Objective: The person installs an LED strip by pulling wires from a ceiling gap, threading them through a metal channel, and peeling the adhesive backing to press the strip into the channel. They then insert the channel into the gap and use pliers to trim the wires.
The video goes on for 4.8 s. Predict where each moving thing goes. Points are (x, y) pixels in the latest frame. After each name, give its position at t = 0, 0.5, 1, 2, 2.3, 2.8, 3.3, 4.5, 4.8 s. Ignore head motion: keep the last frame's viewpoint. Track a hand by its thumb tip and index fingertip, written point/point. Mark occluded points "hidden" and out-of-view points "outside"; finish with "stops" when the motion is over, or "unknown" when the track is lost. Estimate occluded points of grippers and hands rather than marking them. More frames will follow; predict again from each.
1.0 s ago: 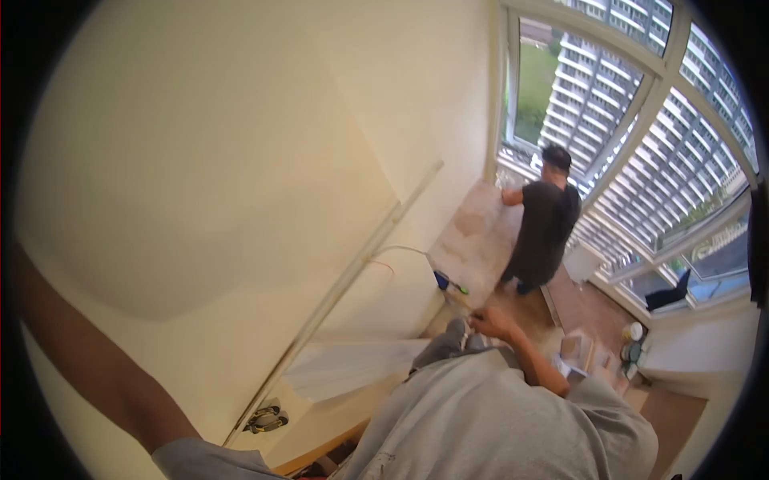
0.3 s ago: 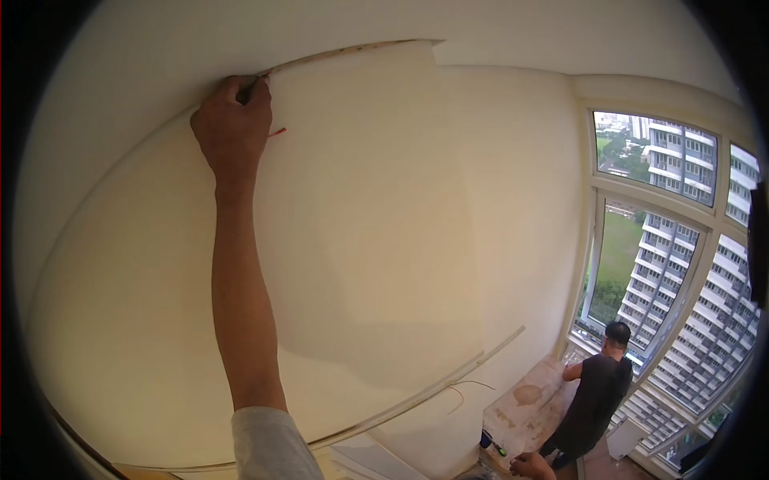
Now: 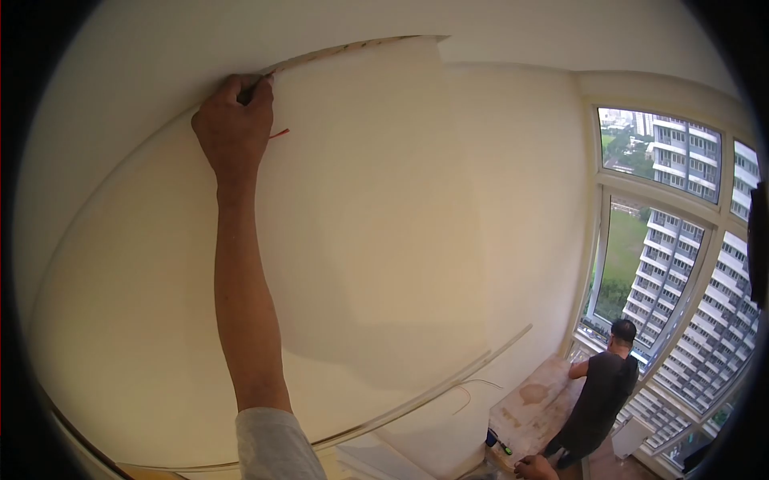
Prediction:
LED strip with red and black lead wires: (329, 52) (317, 57) (427, 144) (460, 154) (465, 149) (469, 143) (458, 144) (468, 184) (468, 184)
left hand: (268, 78)/(254, 84) (262, 86)/(260, 94) (425, 209)/(423, 220) (476, 254)/(483, 243) (484, 252)/(484, 244) (491, 236)/(491, 235) (428, 200)/(432, 205) (412, 388)/(403, 389) (393, 420)/(386, 424)
right hand: (515, 466)/(512, 467) (523, 470)/(522, 473) (519, 429)/(519, 428) (495, 246)/(497, 240) (497, 245)/(498, 235) (504, 249)/(509, 251) (519, 264)/(524, 264) (528, 369)/(521, 359) (500, 469)/(501, 468)

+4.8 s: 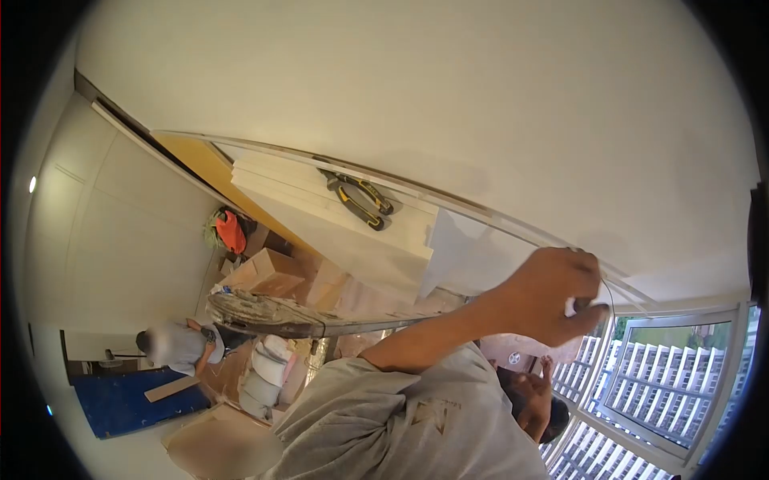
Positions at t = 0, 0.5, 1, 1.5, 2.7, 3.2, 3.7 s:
black and yellow pliers: (356, 194) (356, 194) (332, 186) (390, 232) (613, 402) hidden hidden
left hand: (594, 310)/(585, 305) (357, 143)/(352, 145) (292, 161)/(278, 167) (298, 158)/(281, 157) unknown
right hand: (523, 380)/(520, 375) (451, 316)/(456, 291) (352, 227)/(364, 209) (443, 266)/(439, 270) (582, 421)/(584, 385) unknown

